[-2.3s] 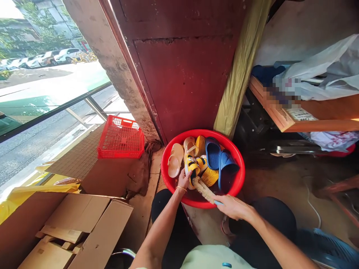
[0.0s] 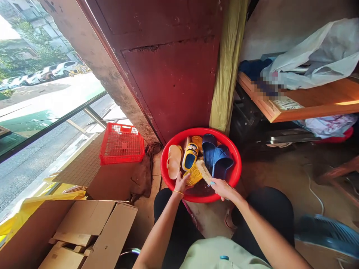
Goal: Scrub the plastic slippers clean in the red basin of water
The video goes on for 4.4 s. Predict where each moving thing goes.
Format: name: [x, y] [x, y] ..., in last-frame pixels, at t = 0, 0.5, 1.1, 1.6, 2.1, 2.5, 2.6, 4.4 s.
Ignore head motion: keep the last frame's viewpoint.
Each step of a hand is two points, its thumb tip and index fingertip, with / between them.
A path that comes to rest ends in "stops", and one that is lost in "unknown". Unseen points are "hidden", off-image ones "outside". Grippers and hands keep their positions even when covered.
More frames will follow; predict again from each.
scrub brush with blue handle: [206, 174] [211, 170] [205, 173] [212, 170] [202, 168] [203, 168] [203, 170] [196, 171]
yellow clog with teal insole: [194, 176] [197, 176] [195, 175] [196, 176] [188, 163] [191, 167] hidden [189, 174]
left hand: [192, 175]/[184, 171] [192, 175]/[193, 173] [184, 169]/[191, 170] [187, 171]/[188, 174] [194, 177]/[192, 171] [187, 170]/[183, 170] unknown
right hand: [213, 184]/[209, 178] [217, 182]/[212, 176] [212, 186]/[206, 182] [221, 182]/[217, 175] [208, 181]/[206, 173] [210, 181]/[206, 173] [212, 185]/[208, 176] [210, 179]/[205, 171]

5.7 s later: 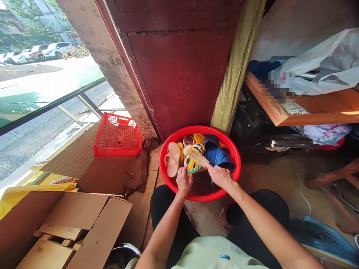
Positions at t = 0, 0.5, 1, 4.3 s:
scrub brush with blue handle: [200, 159] [211, 161] [208, 169] [205, 160]
yellow clog with teal insole: [194, 163] [194, 165] [180, 149] [184, 156]
left hand: [192, 176]/[189, 169] [189, 175]/[188, 170] [178, 152]/[172, 146] unknown
right hand: [211, 173]/[206, 164] [217, 176]/[214, 167] [217, 181]/[212, 176] [215, 179]/[211, 169]

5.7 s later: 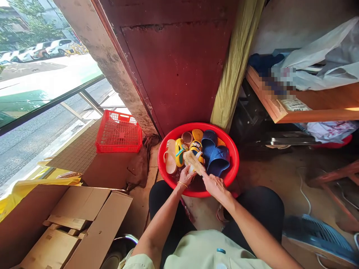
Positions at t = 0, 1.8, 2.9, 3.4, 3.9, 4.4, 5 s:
scrub brush with blue handle: [195, 164] [201, 165] [213, 185] [208, 187] [211, 174] [204, 172] [212, 170]
yellow strapped sandal with blue insole: [192, 165] [195, 161] hidden [197, 162] [196, 163] [193, 161] [192, 155]
left hand: [197, 174]/[195, 167] [190, 161]/[198, 160] unknown
right hand: [206, 178]/[203, 169] [205, 173]/[201, 167] [223, 193]/[216, 188] [222, 196]/[216, 194] [221, 185]/[216, 178] [217, 186]/[211, 177] [220, 184]/[216, 175]

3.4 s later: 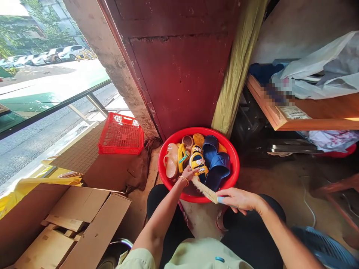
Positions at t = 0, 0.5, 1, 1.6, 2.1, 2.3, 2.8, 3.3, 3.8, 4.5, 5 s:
scrub brush with blue handle: [208, 192] [211, 179] [204, 177] [212, 175] [209, 174] [210, 173] [219, 171] [213, 169] [202, 169] [201, 167] [205, 170]
yellow strapped sandal with blue insole: [197, 166] [196, 168] [193, 165] [192, 159] [170, 151] [169, 153] [167, 157] stops
yellow strapped sandal with blue insole: [196, 150] [196, 150] [196, 150] [196, 150] [196, 150] [196, 150] [196, 150] [206, 162] [192, 178] [181, 181] [172, 176]
left hand: [198, 168]/[196, 168] [199, 175]/[193, 175] [196, 172]/[191, 174] [193, 163]/[189, 165] [166, 147]/[164, 146] [167, 151]/[166, 148] [191, 161]/[190, 153] [198, 171]/[194, 169] [192, 179]/[191, 172] [191, 178]/[191, 169] [189, 173]/[189, 170]
right hand: [221, 202]/[215, 199] [221, 191]/[216, 183] [217, 192]/[211, 182] [220, 190]/[216, 180] [218, 189]/[214, 180] [218, 189]/[215, 179] [222, 186]/[221, 179] [218, 183]/[217, 176] [208, 182]/[204, 174] [209, 182]/[204, 174] [213, 185]/[209, 177]

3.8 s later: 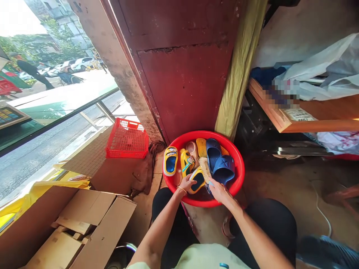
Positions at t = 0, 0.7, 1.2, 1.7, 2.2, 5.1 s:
scrub brush with blue handle: [206, 173] [205, 170] [209, 173] [206, 177] [203, 191] [230, 162]
yellow strapped sandal with blue insole: [196, 180] [191, 180] [187, 175] [189, 174] [192, 171] [183, 157]
left hand: [196, 182]/[195, 176] [195, 181]/[195, 173] [193, 176]/[193, 173] [192, 176]/[190, 170] [189, 172]/[192, 172] [180, 162]/[182, 166]
right hand: [212, 186]/[208, 178] [213, 185]/[208, 177] [218, 189]/[213, 180] [217, 193]/[212, 183] [213, 206]/[207, 195] [229, 178]/[232, 167]

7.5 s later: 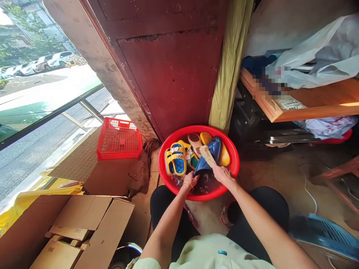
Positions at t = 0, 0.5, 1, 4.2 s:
scrub brush with blue handle: [209, 158] [210, 169] [212, 183] hidden
dark blue plastic slipper: [204, 161] [204, 167] [203, 171] [168, 155]
left hand: [199, 177]/[197, 175] [200, 174]/[197, 172] [197, 171]/[201, 176] [165, 159]/[163, 155]

